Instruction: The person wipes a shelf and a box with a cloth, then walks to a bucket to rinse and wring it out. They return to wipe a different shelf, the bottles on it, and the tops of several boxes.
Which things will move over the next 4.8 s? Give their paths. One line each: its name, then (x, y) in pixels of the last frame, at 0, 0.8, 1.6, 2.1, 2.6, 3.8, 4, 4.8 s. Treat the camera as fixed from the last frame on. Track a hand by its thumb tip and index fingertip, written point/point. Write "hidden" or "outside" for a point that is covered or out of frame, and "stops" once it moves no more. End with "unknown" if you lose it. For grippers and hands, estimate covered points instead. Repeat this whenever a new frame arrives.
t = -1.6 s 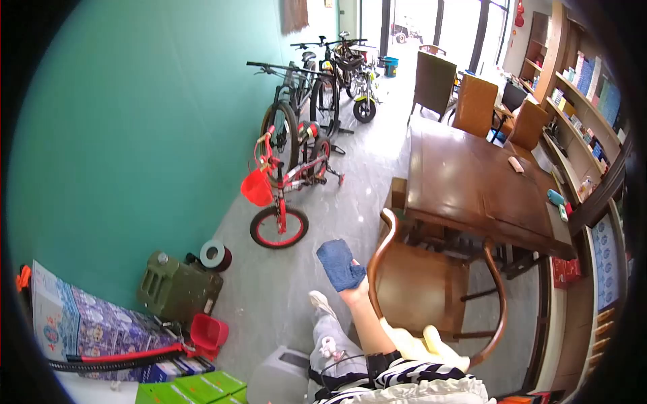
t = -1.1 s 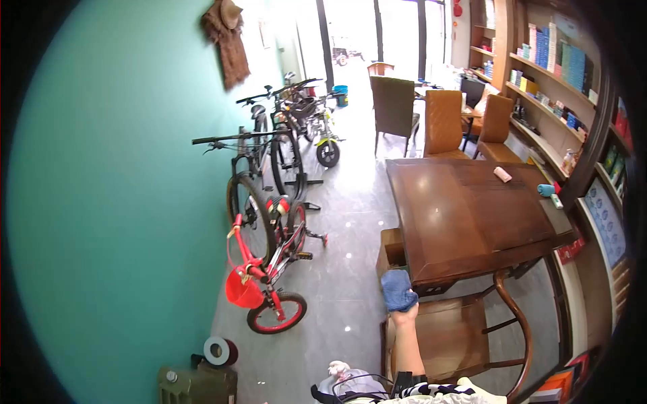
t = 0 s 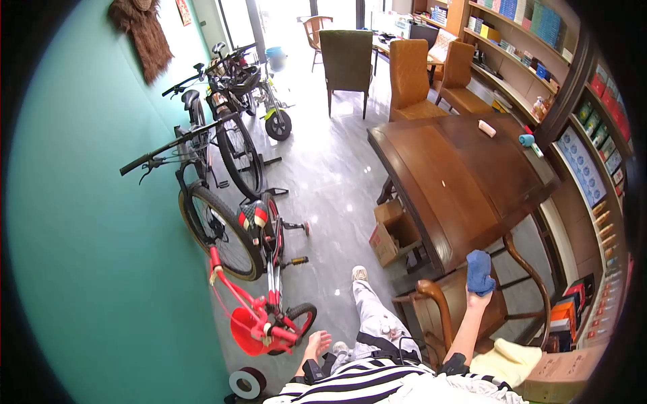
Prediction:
blue cloth: (479, 272) (417, 114) (331, 61) (313, 41) (304, 34) (307, 28) (313, 24) (295, 24)
left hand: (322, 332)/(326, 331) (305, 220)/(308, 222) (285, 73)/(287, 74) (278, 59)/(277, 61) (288, 45)/(286, 43) (279, 42)/(277, 45) (281, 39)/(278, 42) (271, 39)/(270, 41)
right hand: (489, 276)/(485, 266) (425, 115)/(422, 111) (337, 58)/(332, 56) (318, 39)/(314, 39) (308, 32)/(305, 32) (310, 27)/(307, 27) (315, 23)/(313, 23) (297, 22)/(295, 23)

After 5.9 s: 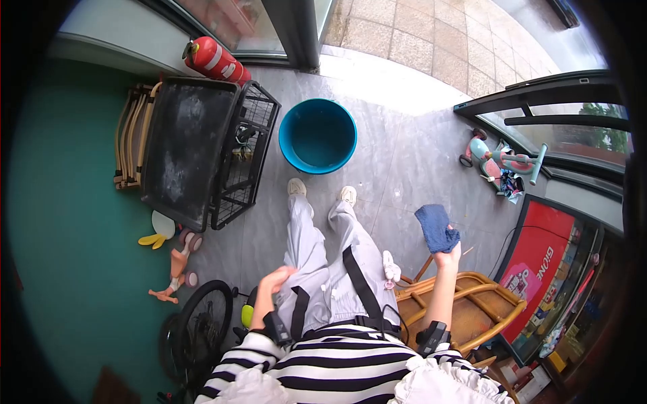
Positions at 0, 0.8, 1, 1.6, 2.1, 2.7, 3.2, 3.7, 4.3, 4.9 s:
blue cloth: (437, 227) (321, 126) (315, 128) (318, 135) (322, 139) (316, 138) (316, 139) (318, 137) (318, 137) (316, 145)
left hand: (295, 272)/(298, 274) (303, 132)/(308, 131) (307, 125)/(315, 125) (308, 127)/(308, 132) (317, 128)/(315, 132) (312, 132)/(306, 135) (309, 131)/(308, 133) (311, 130)/(312, 133) (310, 128)/(317, 135) (316, 134)/(312, 135)
right hand: (450, 228)/(441, 218) (330, 117)/(323, 120) (317, 119)/(312, 122) (324, 127)/(330, 125) (317, 130)/(319, 130) (314, 129)/(319, 129) (317, 135)/(324, 132) (316, 134)/(319, 131) (314, 127)/(318, 124) (315, 132)/(317, 131)

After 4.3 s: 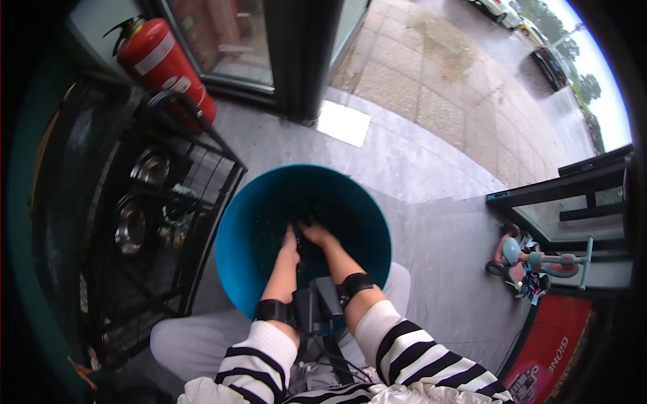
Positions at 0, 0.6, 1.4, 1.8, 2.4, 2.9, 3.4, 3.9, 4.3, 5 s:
blue cloth: (301, 238) (294, 251) (294, 253) (297, 249) (298, 249) (301, 247) (299, 253) (300, 249) (300, 244) (303, 243)
left hand: (288, 221)/(299, 234) (297, 232)/(291, 232) (297, 221)/(289, 234) (290, 226)/(285, 225) (297, 217)/(288, 230) (297, 228)/(284, 232) (298, 227)/(285, 220) (297, 226)/(289, 229) (292, 227)/(300, 236) (299, 227)/(288, 232)
right hand: (296, 221)/(304, 215) (296, 229)/(301, 225) (293, 224)/(297, 227) (306, 225)/(306, 225) (296, 218)/(297, 225) (301, 226)/(309, 227) (297, 226)/(300, 234) (299, 227)/(305, 230) (298, 217)/(301, 215) (303, 225)/(306, 228)

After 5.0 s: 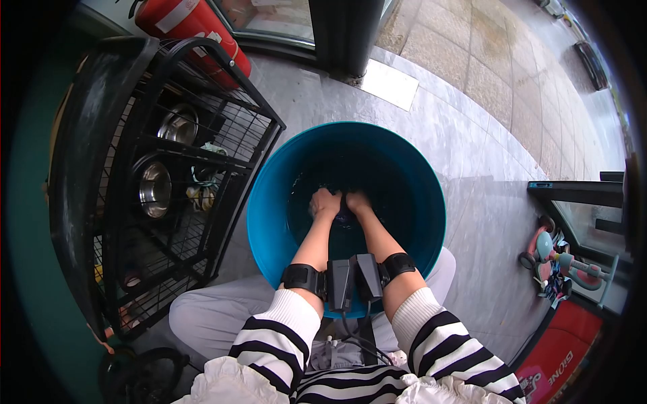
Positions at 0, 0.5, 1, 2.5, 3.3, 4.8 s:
left hand: (341, 192)/(328, 197) (337, 190)/(329, 196) (338, 201)/(338, 210) (339, 187)/(327, 189) (332, 189)/(335, 205) (338, 189)/(334, 192)
right hand: (344, 189)/(347, 194) (342, 189)/(343, 199) (339, 192)/(345, 194) (342, 190)/(335, 203) (342, 188)/(346, 192) (345, 188)/(346, 199)

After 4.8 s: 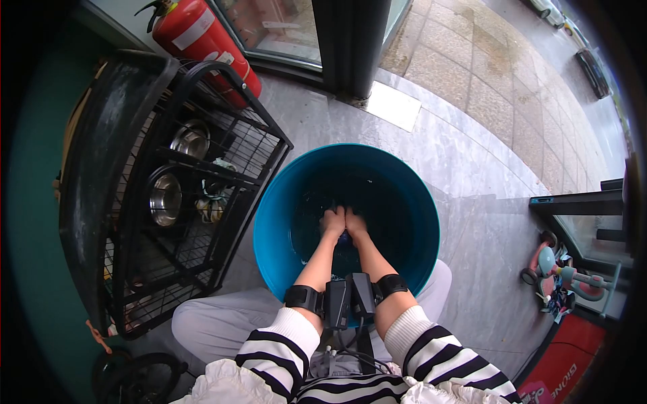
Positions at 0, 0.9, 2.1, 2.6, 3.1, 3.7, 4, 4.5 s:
left hand: (340, 207)/(337, 210) (340, 210)/(349, 229) (344, 208)/(331, 209) (343, 208)/(335, 215) (335, 210)/(334, 225) (342, 217)/(333, 221) (340, 213)/(331, 216) (346, 201)/(335, 202)

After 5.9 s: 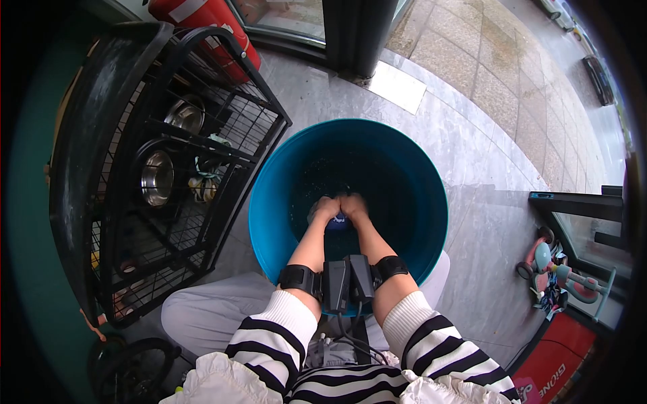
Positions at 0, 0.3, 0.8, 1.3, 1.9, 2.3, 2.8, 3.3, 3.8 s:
blue cloth: (339, 219) (338, 213) (339, 218) (341, 214) (349, 202) (358, 199) (371, 217) (361, 231) (352, 221)
left hand: (338, 195)/(330, 202) (342, 193)/(324, 199) (342, 184)/(330, 193) (341, 187)/(331, 194) (326, 185)/(322, 189) (340, 206)/(327, 199) (337, 242)/(326, 223) (301, 227)/(307, 214) (301, 217)/(307, 210)
right hand: (339, 195)/(345, 200) (345, 190)/(351, 196) (344, 186)/(341, 194) (343, 187)/(346, 197) (360, 202)/(373, 189) (390, 200)/(398, 183) (423, 204)/(427, 198) (406, 243)/(413, 217) (406, 222)/(389, 211)

